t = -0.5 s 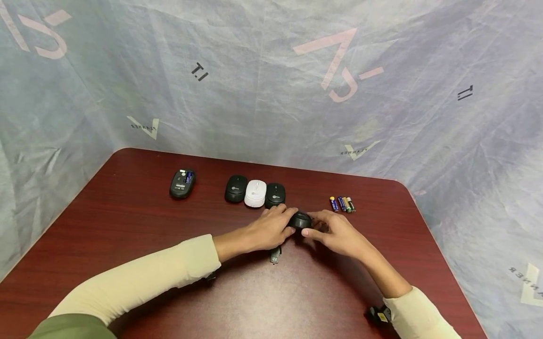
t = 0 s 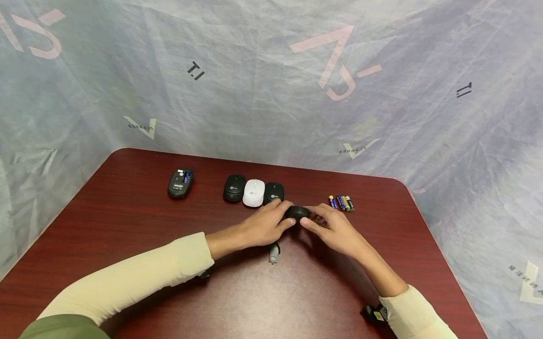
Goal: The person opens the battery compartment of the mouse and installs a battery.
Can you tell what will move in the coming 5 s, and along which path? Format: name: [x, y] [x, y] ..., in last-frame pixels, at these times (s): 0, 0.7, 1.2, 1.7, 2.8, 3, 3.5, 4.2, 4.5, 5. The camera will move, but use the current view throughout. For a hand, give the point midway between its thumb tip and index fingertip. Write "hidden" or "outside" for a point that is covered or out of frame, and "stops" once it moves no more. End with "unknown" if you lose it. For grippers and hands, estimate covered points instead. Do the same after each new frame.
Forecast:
black wireless mouse: [298, 215] [290, 220] [283, 226] [277, 228] [277, 222] [276, 223] [273, 226] [266, 221] stops
black battery cover: hidden hidden [286, 213] [281, 214] [280, 206] [281, 205] [288, 198] [300, 224] [300, 238] [296, 244]
left hand: [295, 216] [289, 219] [287, 213] [281, 213] [280, 213] [278, 214] [277, 213] [266, 208] stops
right hand: [303, 216] [297, 226] [286, 219] [278, 216] [279, 210] [281, 207] [289, 201] [302, 224] [304, 236] [298, 244]

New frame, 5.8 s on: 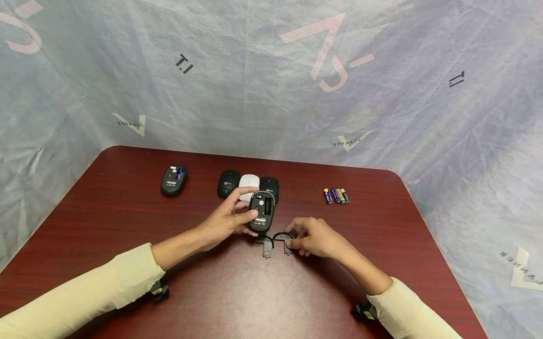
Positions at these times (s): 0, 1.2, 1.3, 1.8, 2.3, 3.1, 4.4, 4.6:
right hand: [287, 240] [315, 225] [320, 222] [337, 208] [350, 195] [349, 195] [346, 189] [337, 191]

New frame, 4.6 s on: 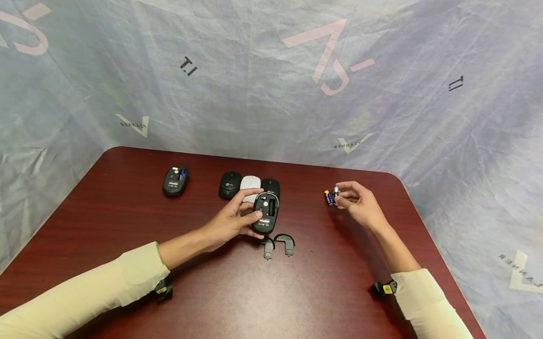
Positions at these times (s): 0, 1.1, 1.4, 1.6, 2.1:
black and silver AA battery: [336, 195] [301, 201] [294, 198] [290, 196] [280, 199]
right hand: [338, 193] [302, 201] [297, 197] [293, 195] [285, 197]

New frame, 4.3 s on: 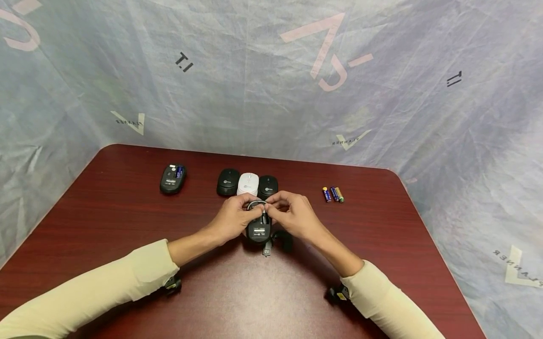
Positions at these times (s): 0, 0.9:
black wireless mouse: [259, 222] [249, 213]
black and silver AA battery: [264, 216] [256, 207]
left hand: [264, 208] [245, 206]

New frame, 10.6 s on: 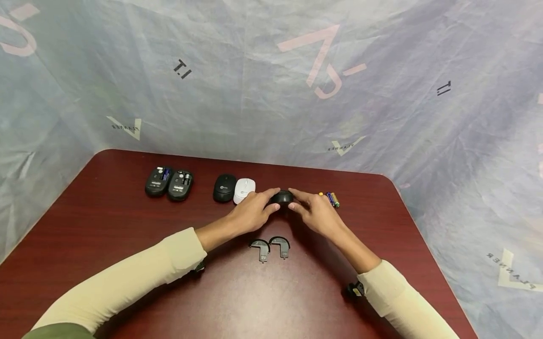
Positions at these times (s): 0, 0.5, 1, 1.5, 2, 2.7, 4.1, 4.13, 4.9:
black wireless mouse: [283, 199] [282, 202] [280, 208] [278, 215] stops
black battery cover: hidden hidden [283, 196] [283, 203] [281, 199] [286, 189] [302, 226] [302, 228] [300, 238]
right hand: [290, 197] [288, 196] [286, 201] [284, 207] [282, 204] [290, 193] [308, 225] [308, 226] [305, 238]

